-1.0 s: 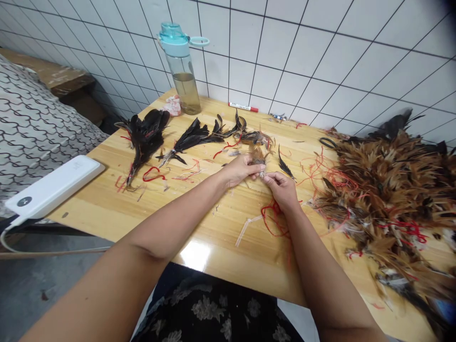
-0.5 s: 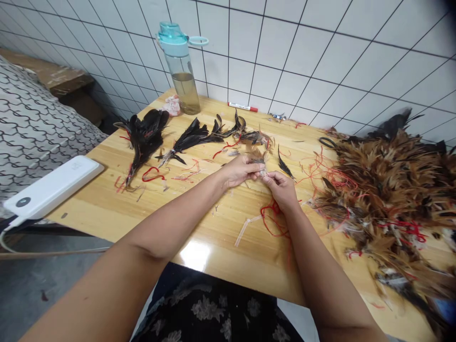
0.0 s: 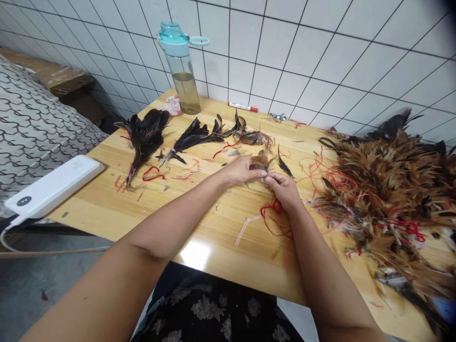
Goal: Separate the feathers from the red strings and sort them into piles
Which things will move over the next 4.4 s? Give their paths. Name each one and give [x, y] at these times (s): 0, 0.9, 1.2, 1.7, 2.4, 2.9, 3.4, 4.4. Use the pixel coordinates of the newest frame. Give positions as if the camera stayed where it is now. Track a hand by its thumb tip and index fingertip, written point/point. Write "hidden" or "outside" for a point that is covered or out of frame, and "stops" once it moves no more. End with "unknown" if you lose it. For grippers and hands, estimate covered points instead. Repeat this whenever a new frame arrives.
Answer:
small brown feather bunch: [261, 162] [264, 168] [263, 164] [260, 162] [259, 161] [265, 165] [274, 161] [273, 163]
small gray-brown feather: hidden hidden hidden hidden hidden hidden [244, 158] [235, 153]
left hand: [269, 176]/[267, 172] [271, 182]/[268, 179] [271, 176]/[263, 177] [270, 170]/[262, 176] [268, 170]/[260, 174] [271, 177]/[269, 175] [236, 160]/[234, 160] [268, 169]/[264, 169]
right hand: [263, 178]/[263, 181] [262, 181]/[262, 189] [260, 180]/[259, 185] [261, 179]/[260, 184] [264, 176]/[262, 176] [263, 178]/[264, 184] [271, 172]/[267, 178] [269, 173]/[265, 178]

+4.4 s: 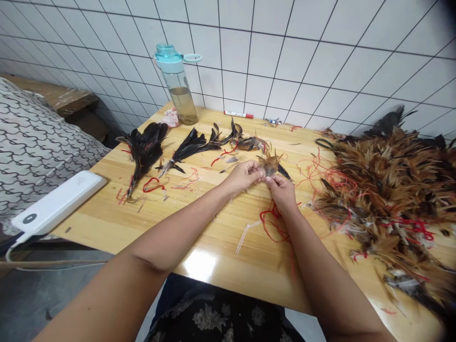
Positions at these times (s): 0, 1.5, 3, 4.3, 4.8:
left hand: [265, 174]/[261, 174] [263, 172]/[260, 170] [234, 161]/[237, 159] [261, 173]/[261, 169] [265, 177]/[261, 168]

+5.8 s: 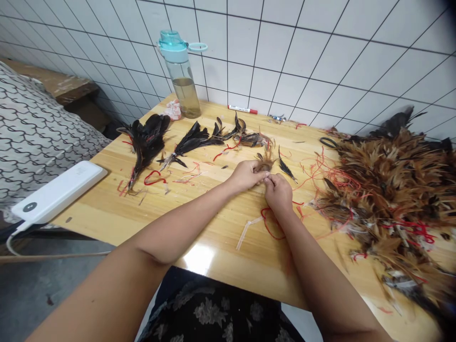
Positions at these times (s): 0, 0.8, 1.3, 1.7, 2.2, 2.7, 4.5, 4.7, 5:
small brown feather bunch: [266, 164] [267, 165] [265, 164] [260, 159] [257, 160] [258, 159] hidden [277, 161] [278, 161]
short red string piece: [222, 153] [222, 153] [222, 153] [222, 153] [222, 153] [222, 153] hidden hidden [234, 153]
left hand: [269, 175]/[268, 171] [270, 177]/[269, 175] [270, 176]/[269, 174] [270, 169]/[265, 167] [268, 167]/[262, 168] [268, 170]/[263, 170] [225, 151]/[223, 151] [226, 152]/[225, 155] [238, 153]/[237, 154]

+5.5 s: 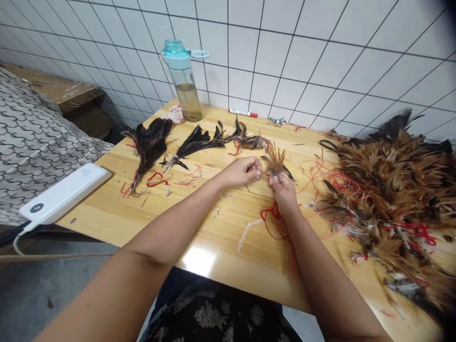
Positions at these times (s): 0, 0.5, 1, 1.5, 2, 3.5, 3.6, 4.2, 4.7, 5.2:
short red string piece: [262, 173] [267, 175] [244, 176] stops
short red string piece: [237, 149] [237, 149] [237, 149] [239, 152] [234, 167] stops
left hand: [261, 175]/[259, 173] [263, 180]/[260, 181] [241, 169]/[239, 171] [237, 158]/[236, 160] [227, 151]/[231, 150] [265, 176]/[265, 178] [264, 176]/[265, 178] [264, 172]/[265, 173] [272, 177]/[268, 179] [269, 173]/[268, 173]
right hand: [272, 176]/[272, 185] [274, 176]/[272, 184] [280, 173]/[277, 183] [278, 173]/[275, 182] [277, 173]/[274, 183] [269, 178]/[263, 183] [269, 179]/[263, 183] [278, 174]/[274, 181] [267, 179]/[264, 188] [266, 176]/[266, 184]

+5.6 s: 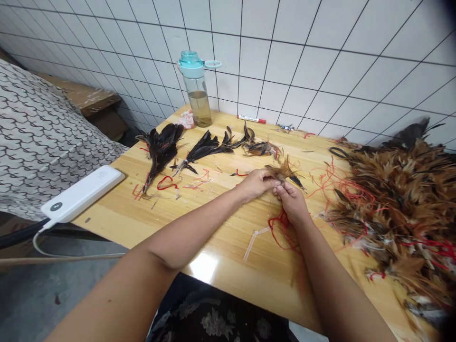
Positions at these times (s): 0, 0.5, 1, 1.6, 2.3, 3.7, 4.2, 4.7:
left hand: [282, 185]/[281, 182] [236, 146]/[239, 145] [237, 145]/[238, 146] [267, 178]/[269, 182] [269, 179]/[270, 182] [225, 141]/[227, 140] [231, 142]/[232, 144] [246, 149]/[243, 150]
right hand: [276, 185]/[274, 192] [279, 182]/[277, 190] [284, 180]/[279, 188] [285, 183]/[279, 188] stops

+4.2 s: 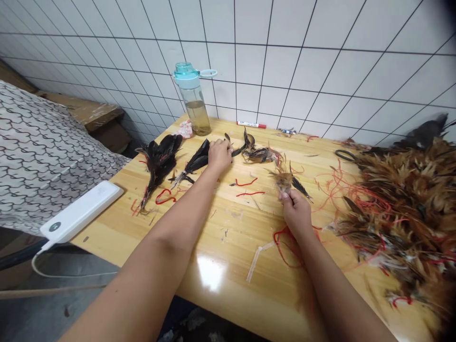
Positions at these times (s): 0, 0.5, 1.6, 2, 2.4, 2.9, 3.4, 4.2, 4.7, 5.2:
small brown feather bunch: [284, 181] [284, 180] [290, 179] [290, 180] [288, 179] [291, 180] stops
left hand: [231, 150]/[231, 152] [245, 158]/[243, 159] [262, 178]/[264, 179] [273, 189]/[276, 190] [280, 191]/[279, 192] [281, 189]/[283, 188] [252, 179]/[253, 181] [263, 181]/[267, 181] [270, 176]/[272, 179] [282, 184]/[280, 187]

